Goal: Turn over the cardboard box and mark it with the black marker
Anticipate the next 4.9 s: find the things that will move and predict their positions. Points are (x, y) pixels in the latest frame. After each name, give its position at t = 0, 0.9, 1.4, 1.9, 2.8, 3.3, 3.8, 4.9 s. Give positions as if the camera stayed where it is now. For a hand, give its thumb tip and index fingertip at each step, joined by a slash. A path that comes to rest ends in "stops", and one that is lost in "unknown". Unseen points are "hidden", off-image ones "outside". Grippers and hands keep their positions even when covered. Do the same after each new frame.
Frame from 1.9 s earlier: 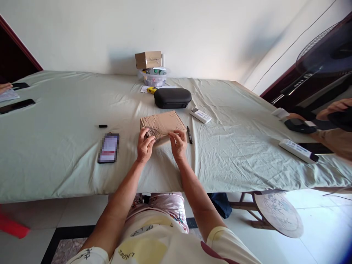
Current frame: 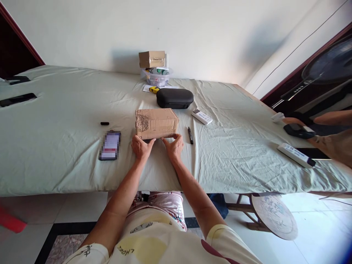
scribbled brown cardboard box: (157, 123) (152, 122) (150, 120) (155, 117) (158, 119) (154, 119) (161, 119) (169, 123)
left hand: (154, 137)/(140, 135) (142, 133)/(128, 128) (139, 132)/(128, 126) (149, 134)/(146, 130) (145, 136)/(144, 135) (153, 138)/(144, 132) (154, 136)/(145, 126) (158, 140)/(153, 129)
right hand: (163, 136)/(173, 136) (165, 138)/(167, 141) (168, 136)/(179, 124) (166, 137)/(168, 134) (166, 140)/(165, 139) (164, 140)/(164, 142) (166, 139)/(167, 140) (186, 132)/(177, 134)

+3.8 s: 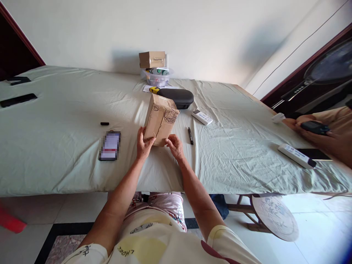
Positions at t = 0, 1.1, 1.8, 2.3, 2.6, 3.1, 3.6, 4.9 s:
scribbled brown cardboard box: (161, 120) (169, 123) (155, 119) (163, 119) (163, 118) (157, 120) (153, 122) (148, 122)
left hand: (154, 137)/(145, 127) (157, 140)/(153, 129) (153, 136)/(144, 127) (158, 141)/(153, 129) (156, 141)/(153, 130) (155, 139)/(149, 131) (145, 137)/(128, 122) (135, 134)/(126, 124)
right hand: (166, 139)/(166, 140) (186, 133)/(176, 134) (161, 140)/(163, 132) (171, 134)/(169, 135) (171, 134)/(169, 133) (172, 135)/(169, 132) (172, 138)/(170, 131) (167, 138)/(167, 131)

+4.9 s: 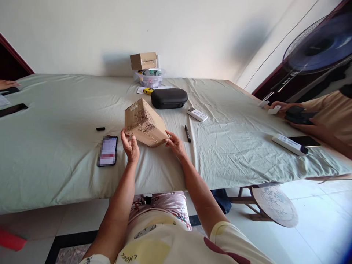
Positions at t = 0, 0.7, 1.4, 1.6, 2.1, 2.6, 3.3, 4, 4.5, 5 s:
scribbled brown cardboard box: (145, 123) (150, 119) (150, 119) (153, 120) (155, 120) (154, 121) (155, 124) (163, 125) (159, 125) (157, 129)
left hand: (132, 136)/(122, 128) (154, 140)/(140, 129) (149, 139)/(139, 131) (148, 138)/(138, 130) (146, 137)/(140, 129) (145, 137)/(143, 130) (141, 136)/(140, 130) (152, 141)/(151, 138) (149, 139)/(150, 136) (140, 138)/(141, 133)
right hand: (165, 139)/(164, 132) (165, 136)/(163, 132) (162, 139)/(160, 135) (159, 140)/(158, 137) (153, 146)/(150, 143) (153, 148)/(149, 146) (150, 152)/(146, 149) (155, 140)/(151, 137) (176, 130)/(173, 128) (176, 130)/(175, 134)

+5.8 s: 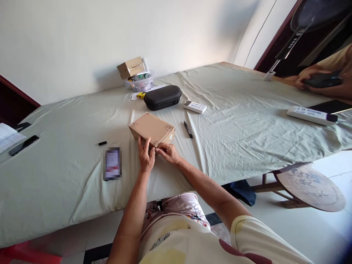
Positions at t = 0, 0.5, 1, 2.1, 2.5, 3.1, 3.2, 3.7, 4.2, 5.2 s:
scribbled brown cardboard box: (152, 131) (152, 131) (151, 129) (150, 129) (150, 130) (149, 129) (149, 129) (145, 128) (153, 126) (151, 129)
left hand: (153, 147)/(149, 138) (158, 149)/(148, 138) (153, 147)/(146, 138) (145, 146)/(142, 139) (145, 146)/(144, 139) (143, 145)/(143, 140) (143, 145)/(143, 140) (138, 144)/(136, 139) (144, 146)/(140, 143) (145, 146)/(144, 145)
right hand: (156, 149)/(157, 151) (157, 148)/(154, 146) (158, 146)/(153, 141) (167, 135)/(167, 134) (168, 134)/(168, 136) (167, 136)/(168, 138) (167, 135)/(167, 138) (165, 140)/(165, 140) (170, 134)/(170, 132) (163, 146)/(165, 147)

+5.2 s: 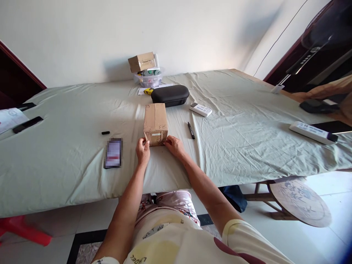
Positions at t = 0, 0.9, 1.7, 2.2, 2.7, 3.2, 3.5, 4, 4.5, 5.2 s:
scribbled brown cardboard box: (156, 125) (154, 126) (159, 126) (159, 126) (158, 129) (151, 130) (152, 130) (152, 128) (159, 127) (157, 127)
left hand: (148, 140)/(147, 139) (140, 139)/(143, 140) (157, 143)/(140, 132) (156, 142)/(140, 130) unknown
right hand: (165, 143)/(166, 144) (159, 148)/(162, 149) (160, 145)/(157, 136) (164, 140)/(159, 129) (178, 133)/(179, 121) (172, 134)/(171, 126) (174, 132)/(173, 135) (172, 139)/(172, 138) (177, 130)/(178, 135) (174, 134)/(175, 137)

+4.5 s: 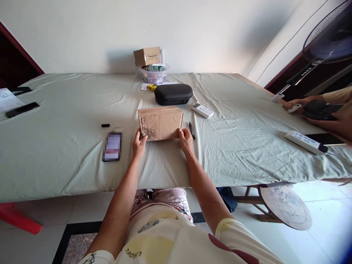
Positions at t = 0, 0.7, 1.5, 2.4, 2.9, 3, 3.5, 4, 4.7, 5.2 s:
black marker pen: (192, 131) (192, 131) (192, 131) (191, 129) (178, 134) (178, 135) (178, 136) (173, 136) (150, 146) (177, 132)
left hand: (146, 135)/(141, 127) (144, 139)/(139, 128) (142, 139)/(140, 131) (141, 140)/(140, 131) (142, 138)/(140, 131) (142, 138)/(141, 131) (142, 139)/(141, 131) (141, 139)/(140, 131) (130, 138)/(129, 133) (130, 137)/(130, 134)
right hand: (178, 128)/(179, 133) (175, 132)/(175, 135) (175, 137)/(174, 136) (190, 135)/(188, 128) (177, 136)/(174, 135) (178, 138)/(173, 134) (179, 138)/(175, 134) (172, 137)/(170, 131) (148, 147)/(146, 145) (176, 137)/(175, 133)

